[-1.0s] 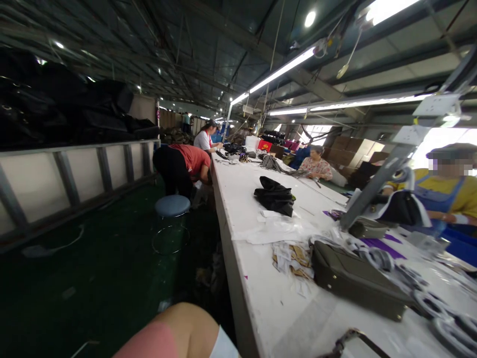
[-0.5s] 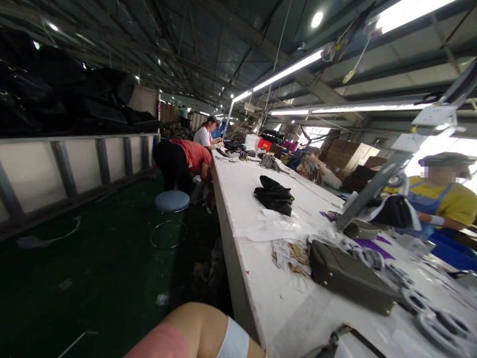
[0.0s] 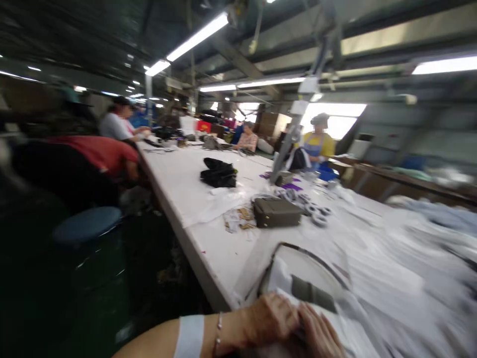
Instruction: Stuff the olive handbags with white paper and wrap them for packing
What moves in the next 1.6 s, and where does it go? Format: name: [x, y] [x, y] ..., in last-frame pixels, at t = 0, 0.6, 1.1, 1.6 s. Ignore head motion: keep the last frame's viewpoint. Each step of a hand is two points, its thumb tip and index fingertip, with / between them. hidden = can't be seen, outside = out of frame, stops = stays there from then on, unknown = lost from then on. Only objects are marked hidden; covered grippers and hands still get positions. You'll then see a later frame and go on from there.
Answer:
left hand: [272, 306]/[276, 296] [280, 303]/[292, 305] [284, 308]/[292, 303] [283, 310]/[294, 306]

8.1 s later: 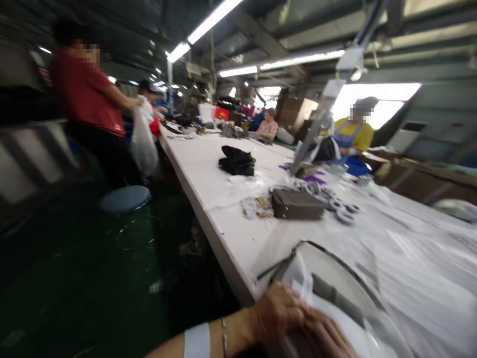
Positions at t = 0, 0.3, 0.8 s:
olive handbag wrapped in white sheets: [328, 298] [340, 322] [340, 319]

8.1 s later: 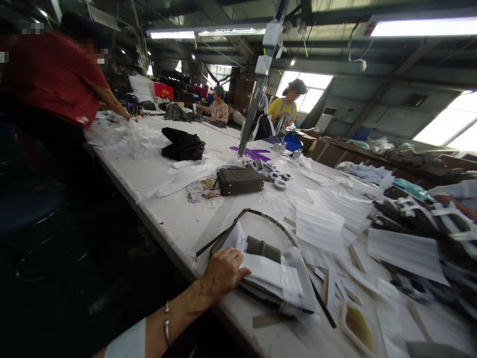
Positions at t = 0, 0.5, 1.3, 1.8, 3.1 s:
olive handbag wrapped in white sheets: [262, 266] [262, 266] [259, 269] [261, 266] [258, 274]

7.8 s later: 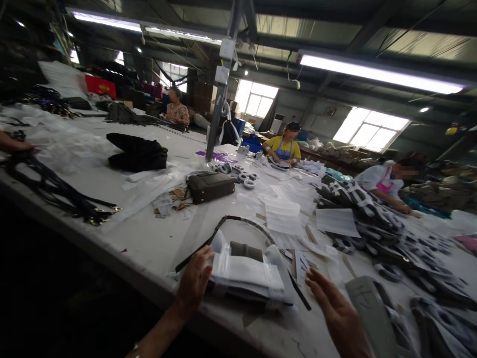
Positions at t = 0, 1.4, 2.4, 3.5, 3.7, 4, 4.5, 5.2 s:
olive handbag wrapped in white sheets: [246, 268] [241, 272] [240, 271] [248, 279] [247, 279] [248, 276] [249, 253] [247, 229]
left hand: [208, 265]/[214, 255] [240, 218]/[242, 220] [235, 216]/[236, 215] [235, 223]/[237, 220] [232, 232]/[233, 229] [232, 232]/[233, 231] [229, 234]/[233, 230] [229, 235]/[234, 231]
right hand: [302, 282]/[301, 267] [271, 246]/[270, 243] outside [274, 271]/[272, 262] [285, 264]/[281, 262] [284, 237]/[282, 239] [270, 228]/[270, 224] [247, 192]/[249, 184]

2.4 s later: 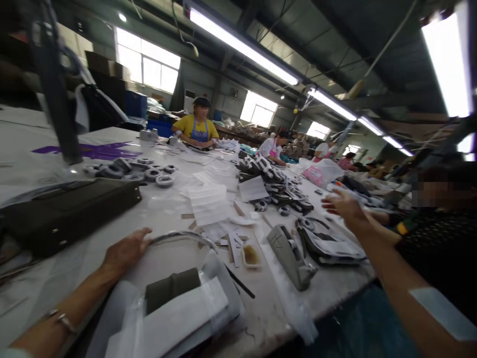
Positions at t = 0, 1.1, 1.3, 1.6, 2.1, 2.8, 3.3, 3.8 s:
olive handbag wrapped in white sheets: [173, 306] [184, 312] [183, 314] [184, 311] [177, 283] [170, 248] [171, 273] [171, 305]
coiled strap wrapped in white: [165, 180] [165, 180] [165, 180] [165, 180] [165, 180] [165, 180] [161, 185] [162, 258]
left hand: [148, 240]/[152, 236] [149, 250]/[154, 243] [146, 268]/[148, 260] [145, 269]/[148, 263] [139, 275]/[148, 263] [141, 276]/[151, 262] unknown
right hand: [324, 199]/[327, 193] [213, 278]/[211, 266] [222, 264]/[219, 261] [216, 234]/[216, 235] [202, 227]/[201, 222] [163, 196]/[165, 185] [162, 192]/[161, 190] [171, 266]/[167, 260]

